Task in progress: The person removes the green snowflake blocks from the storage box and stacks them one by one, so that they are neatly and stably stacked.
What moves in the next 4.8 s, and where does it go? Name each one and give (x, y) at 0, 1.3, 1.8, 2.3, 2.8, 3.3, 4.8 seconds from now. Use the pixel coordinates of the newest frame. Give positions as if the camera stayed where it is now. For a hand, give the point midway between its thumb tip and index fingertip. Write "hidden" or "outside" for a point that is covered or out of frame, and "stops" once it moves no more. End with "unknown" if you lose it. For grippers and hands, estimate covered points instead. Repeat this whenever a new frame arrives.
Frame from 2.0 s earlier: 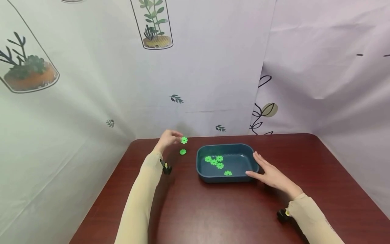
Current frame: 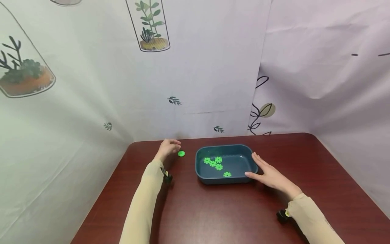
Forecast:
green snowflake block: (227, 174) (227, 174) (227, 174) (227, 174) (229, 174) (228, 174) (211, 142)
left hand: (177, 146) (225, 155) (231, 167) (232, 176) (229, 177) (228, 177) (210, 140)

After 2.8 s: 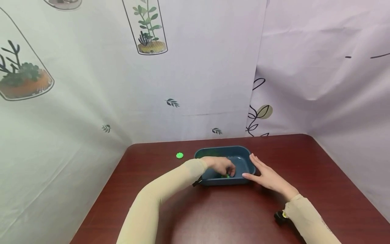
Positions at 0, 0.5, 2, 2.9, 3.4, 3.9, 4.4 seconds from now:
green snowflake block: (227, 176) (226, 175) (208, 144) (186, 136) (181, 140) (179, 152) (180, 155)
left hand: (227, 178) (225, 178) (207, 142) (182, 134) (176, 138) (174, 150) (174, 153)

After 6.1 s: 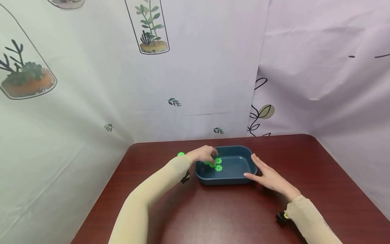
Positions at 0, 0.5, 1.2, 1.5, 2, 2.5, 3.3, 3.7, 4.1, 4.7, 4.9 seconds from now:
green snowflake block: (218, 161) (219, 162) (226, 168) (227, 170) (228, 169) (228, 170) (220, 157) (207, 146) (192, 141) (181, 149) (181, 152)
left hand: (215, 161) (217, 165) (222, 170) (223, 172) (226, 171) (226, 172) (219, 155) (205, 145) (189, 140) (177, 148) (177, 150)

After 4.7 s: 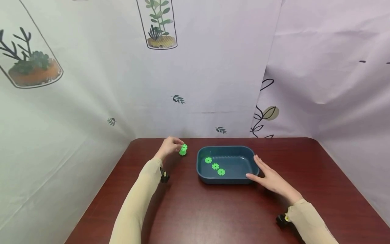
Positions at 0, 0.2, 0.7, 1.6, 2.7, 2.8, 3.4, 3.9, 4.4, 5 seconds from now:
left hand: (179, 146) (179, 148) (179, 150) (183, 153) (189, 141) (192, 140) (209, 146) (211, 157) (212, 164) (211, 168)

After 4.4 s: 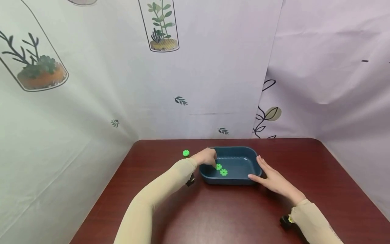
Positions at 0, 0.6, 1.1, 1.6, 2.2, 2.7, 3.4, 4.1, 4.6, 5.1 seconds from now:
green snowflake block: (213, 163) (216, 167) (215, 168) (215, 169) (211, 151) (191, 140) (186, 149) (186, 152) stops
left hand: (215, 164) (213, 169) (214, 170) (214, 167) (208, 149) (187, 138) (181, 147) (180, 151) (181, 151) (184, 154)

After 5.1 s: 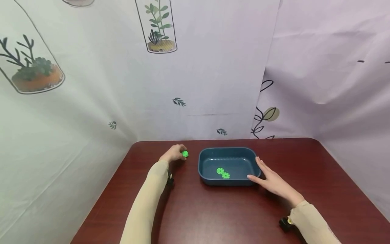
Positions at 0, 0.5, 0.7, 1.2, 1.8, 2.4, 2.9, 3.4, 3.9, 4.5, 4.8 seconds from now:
left hand: (183, 155) (183, 156) (183, 156) (184, 156) (184, 155) (195, 146) (212, 148) (220, 161) (220, 170) (220, 174) (220, 174)

